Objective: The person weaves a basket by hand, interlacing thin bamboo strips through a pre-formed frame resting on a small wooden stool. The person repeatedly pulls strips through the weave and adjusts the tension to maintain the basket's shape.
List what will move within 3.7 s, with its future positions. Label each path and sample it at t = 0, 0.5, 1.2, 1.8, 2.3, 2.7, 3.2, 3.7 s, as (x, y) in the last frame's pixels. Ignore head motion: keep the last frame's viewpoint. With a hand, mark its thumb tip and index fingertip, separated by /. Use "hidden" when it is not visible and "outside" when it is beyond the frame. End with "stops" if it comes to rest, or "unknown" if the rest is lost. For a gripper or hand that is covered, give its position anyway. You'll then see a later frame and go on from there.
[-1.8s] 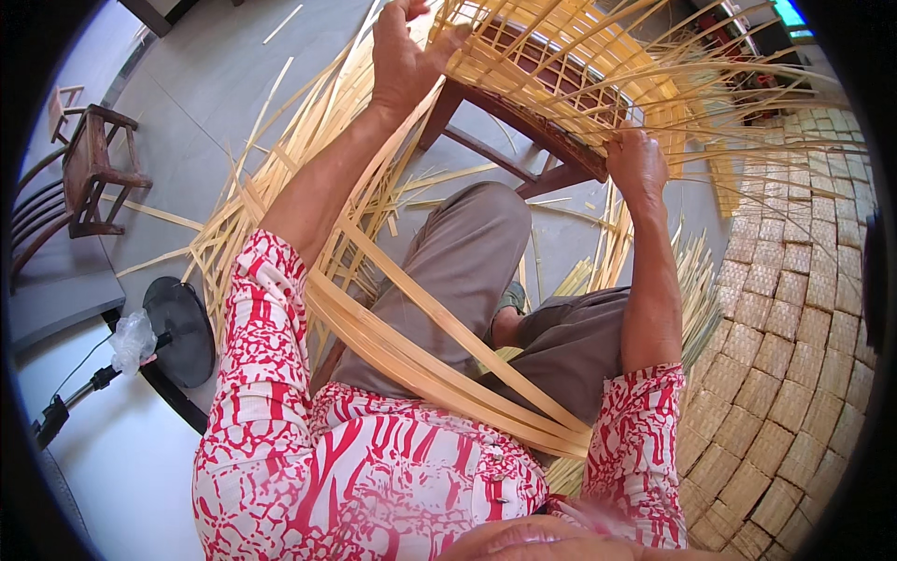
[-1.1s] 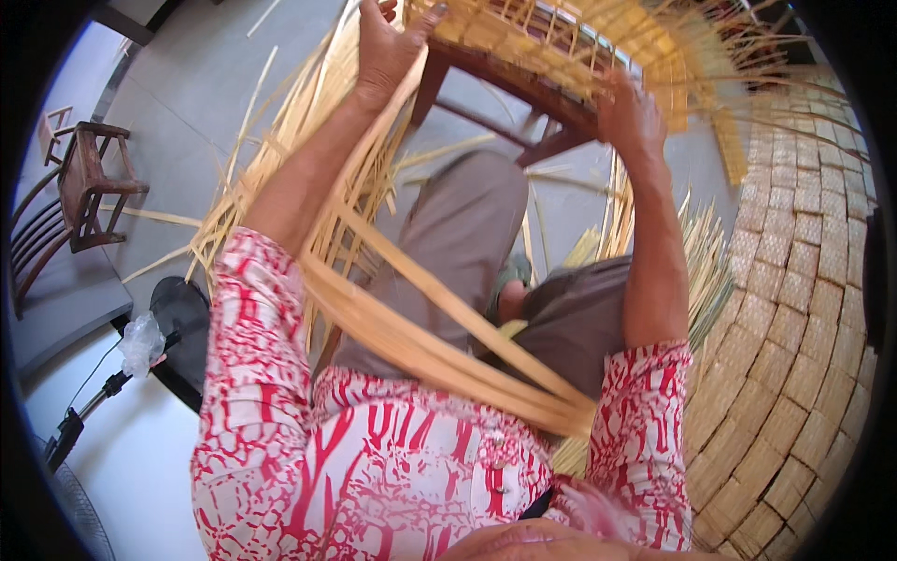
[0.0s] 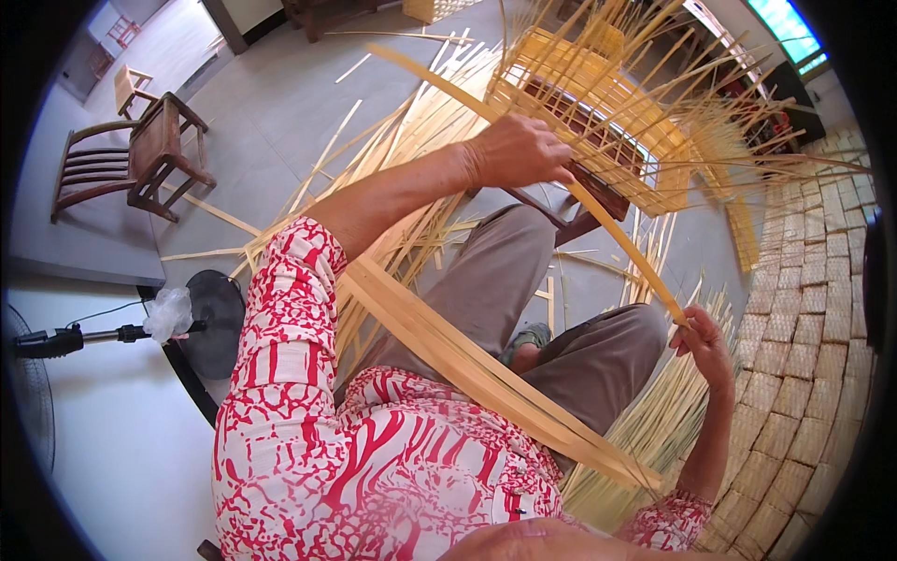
woven bamboo basket: (591, 119) (614, 123) (607, 127) (619, 135) (615, 134) (627, 137) (644, 146) (640, 147)
long flat bamboo strip: (561, 175) (594, 213) (598, 176) (603, 143) (607, 149) (605, 145) (615, 149) (615, 163)
left hand: (568, 185)/(549, 164) (540, 114)/(532, 73) (572, 51)/(574, 29) (625, 69)/(624, 73) (635, 98)/(634, 79) (654, 132)/(657, 113) (711, 170)/(709, 162) (721, 171)/(710, 153)
right hand: (680, 327)/(676, 318) (654, 253)/(649, 251) (621, 187)/(615, 188) (606, 150)/(607, 148) (601, 150)/(600, 148) (600, 148)/(597, 148) (599, 144)/(597, 148) (603, 163)/(600, 165)

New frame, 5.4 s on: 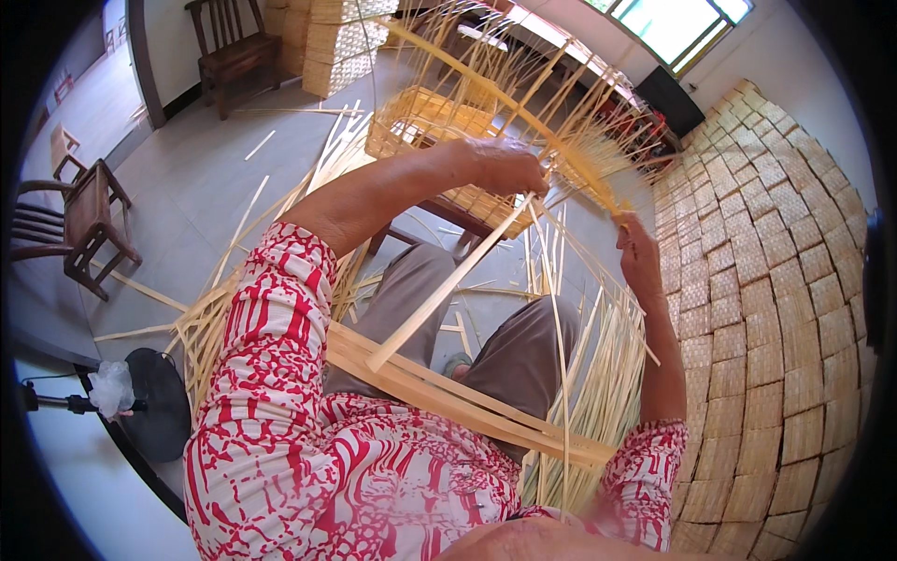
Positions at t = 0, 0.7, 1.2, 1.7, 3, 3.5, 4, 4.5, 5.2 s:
woven bamboo basket: (455, 140) (460, 160) (457, 175) (459, 174) (469, 177) (473, 180) (470, 181) (469, 176) (475, 171)
long flat bamboo strip: (512, 109) (492, 169) (493, 185) (496, 179) (496, 175) (504, 172) (502, 180) (497, 181) (494, 187)
left hand: (525, 194)/(532, 193) (399, 89)/(401, 64) (379, 115)/(377, 115) (379, 108)/(378, 107) (442, 151)/(445, 155) (456, 146)/(448, 156) (461, 170)/(455, 162) (454, 152)/(454, 173) (425, 132)/(427, 128)
right hand: (627, 235)/(617, 221) (595, 243)/(585, 237) (603, 251)/(594, 243) (607, 255)/(597, 245) (606, 232)/(607, 236) (596, 240)/(600, 245) (587, 240)/(590, 244) (583, 241)/(588, 245) (581, 245)/(585, 249)

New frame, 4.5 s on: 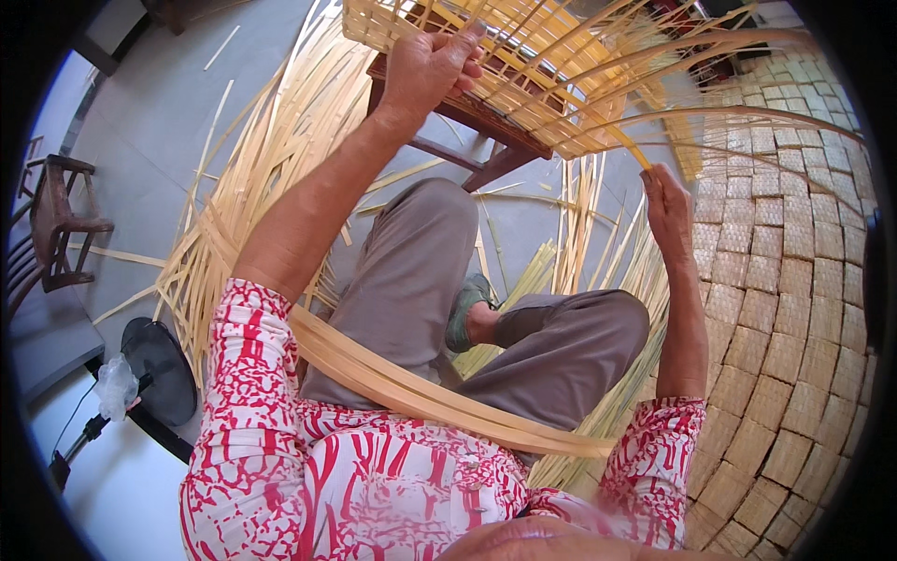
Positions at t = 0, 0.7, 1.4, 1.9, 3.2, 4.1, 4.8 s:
woven bamboo basket: (502, 67) (512, 60) (500, 53) (512, 60) (511, 85) (530, 110) (509, 105)
long flat bamboo strip: (540, 73) (533, 79) (518, 73) (523, 80) (508, 91) (528, 103) (508, 88)
left hand: (480, 31)/(479, 60) (433, 2)/outside (427, 25)/outside (428, 30)/(432, 8) (436, 59)/(437, 56) (457, 58)/(448, 51) (440, 52)/(432, 51)
right hand: (648, 174)/(652, 180) (642, 177)/(646, 181) (631, 179)/(632, 185) (626, 162)/(626, 154) (483, 128)/(488, 85) (486, 128)/(481, 78) (476, 118)/(482, 70)

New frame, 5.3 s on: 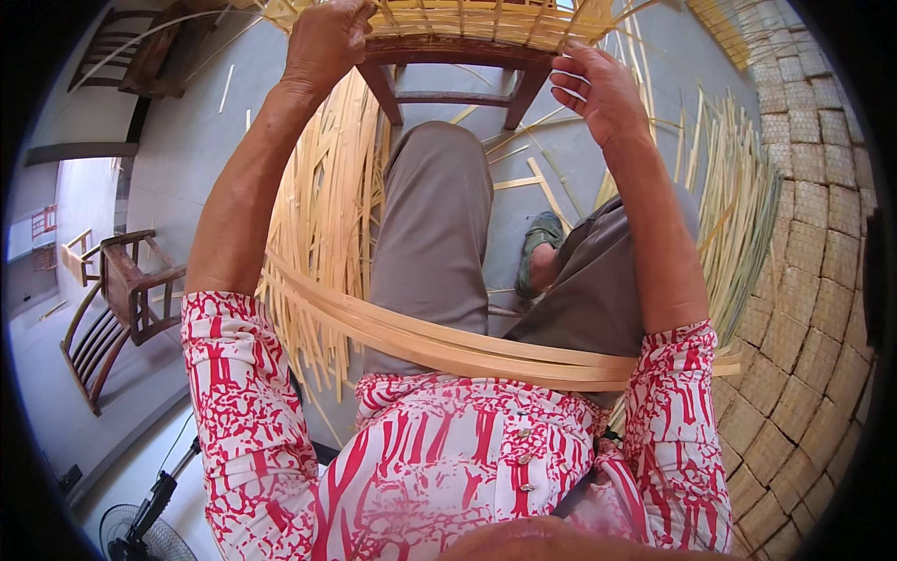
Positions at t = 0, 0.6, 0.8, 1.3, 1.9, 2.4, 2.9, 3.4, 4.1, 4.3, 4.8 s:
woven bamboo basket: (455, 17) outside outside outside outside (412, 2) (391, 11) (448, 41) (461, 49) (477, 60) (466, 26)
long flat bamboo strip: (455, 14) (437, 6) (442, 1) (475, 5) (471, 13) (588, 47) (525, 28) (530, 57) (494, 91) (488, 99) (634, 49)
left hand: (374, 9)/(373, 3) (370, 11)/outside (374, 9)/outside (351, 25)/outside (357, 28)/outside (529, 29)/(536, 6) (521, 16)/(515, 15) (476, 43)/(473, 35) (486, 94)/(492, 82) (483, 108)/(482, 88) (454, 63)/(463, 40)
right hand: (572, 41)/(561, 46) (647, 22)/(630, 15) (647, 22)/(634, 19) (650, 33)/(639, 31) (642, 40)/(631, 35) (559, 18)/(550, 30) (542, 8)/(529, 18) (509, 50)/(525, 42) (511, 85)/(520, 75) (507, 97)/(519, 86) (481, 49)/(512, 39)

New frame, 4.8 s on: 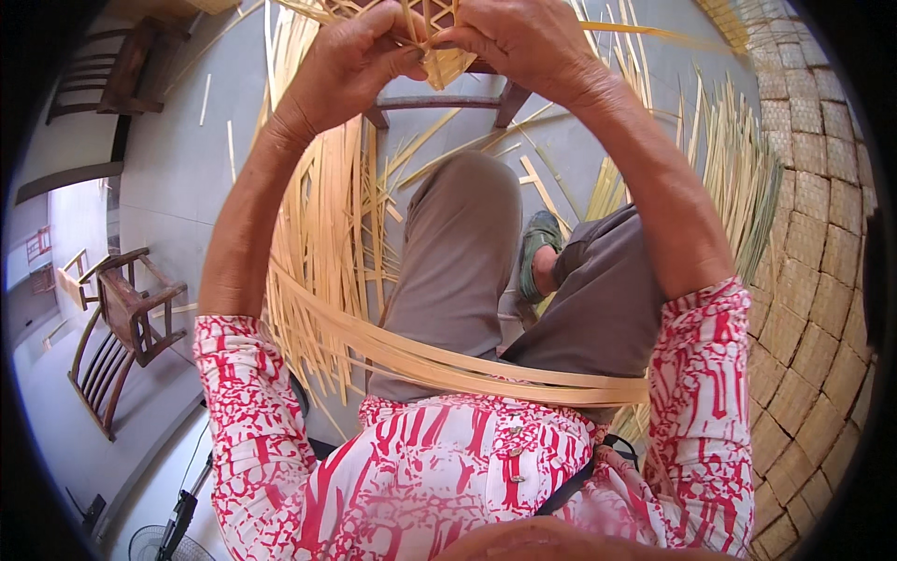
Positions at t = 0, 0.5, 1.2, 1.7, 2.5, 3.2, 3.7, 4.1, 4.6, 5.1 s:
woven bamboo basket: (428, 21) outside outside outside outside outside (405, 33) (394, 23) (418, 24) outside
long flat bamboo strip: (603, 27) (524, 5) (582, 114) (579, 125) (595, 8) (597, 3) (473, 28) (491, 33) (482, 49) (479, 40)
left hand: (418, 58)/(425, 35) (403, 43)/(402, 43) (417, 47)/(407, 41) (413, 49)/(406, 41) (408, 27)/(402, 26) (409, 33)/(397, 29) (341, 74)/(345, 43) (339, 79)/(275, 47) (307, 15)/outside (370, 72)/(343, 56)
right hand: (444, 42)/(477, 30) (495, 22)/(485, 16) (418, 30)/(396, 14) outside outside outside (515, 23)/(517, 22) (523, 37)/(509, 32) (502, 58)/(486, 58) (496, 44)/(490, 51)

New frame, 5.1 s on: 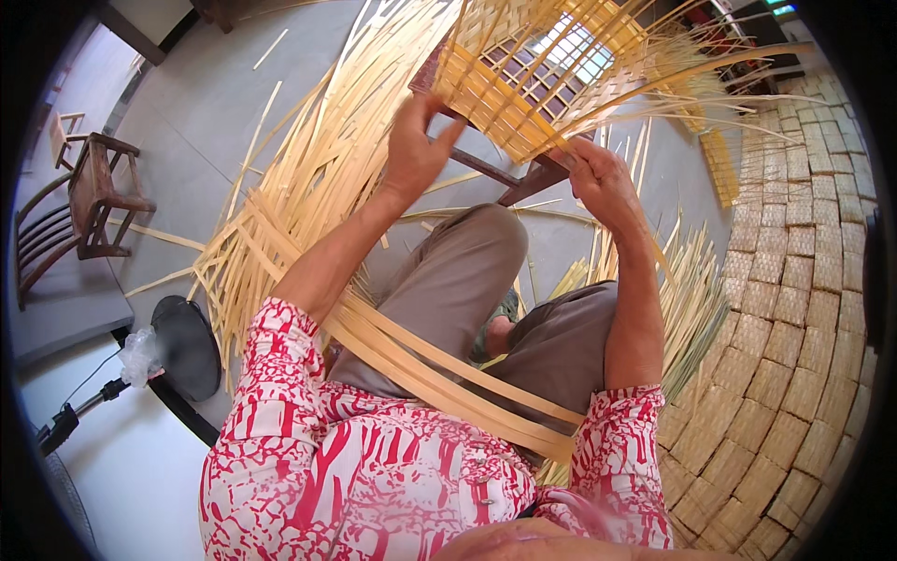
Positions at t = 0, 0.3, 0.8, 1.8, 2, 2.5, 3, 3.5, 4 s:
woven bamboo basket: (540, 70) (514, 81) (528, 130) (519, 176) (521, 173) (531, 65) (564, 57) stops
long flat bamboo strip: (558, 143) (556, 132) (655, 194) hidden hidden (617, 119) (619, 161) (603, 238) (658, 146)
left hand: (466, 121)/(451, 93) (542, 132)/(568, 108) (547, 126)/(549, 127) (527, 166)/(532, 144) (522, 161)/(521, 147) (492, 100)/(491, 92) (508, 108)/(503, 95) (522, 108)/(519, 96) (518, 101)/(513, 92)
right hand: (569, 154)/(560, 155) (563, 141)/(554, 137) (567, 148)/(565, 137) (536, 158)/(563, 156) (530, 153)/(559, 152) (556, 116)/(561, 107) (627, 106)/(605, 102) (579, 104)/(561, 89) (626, 104)/(612, 100)

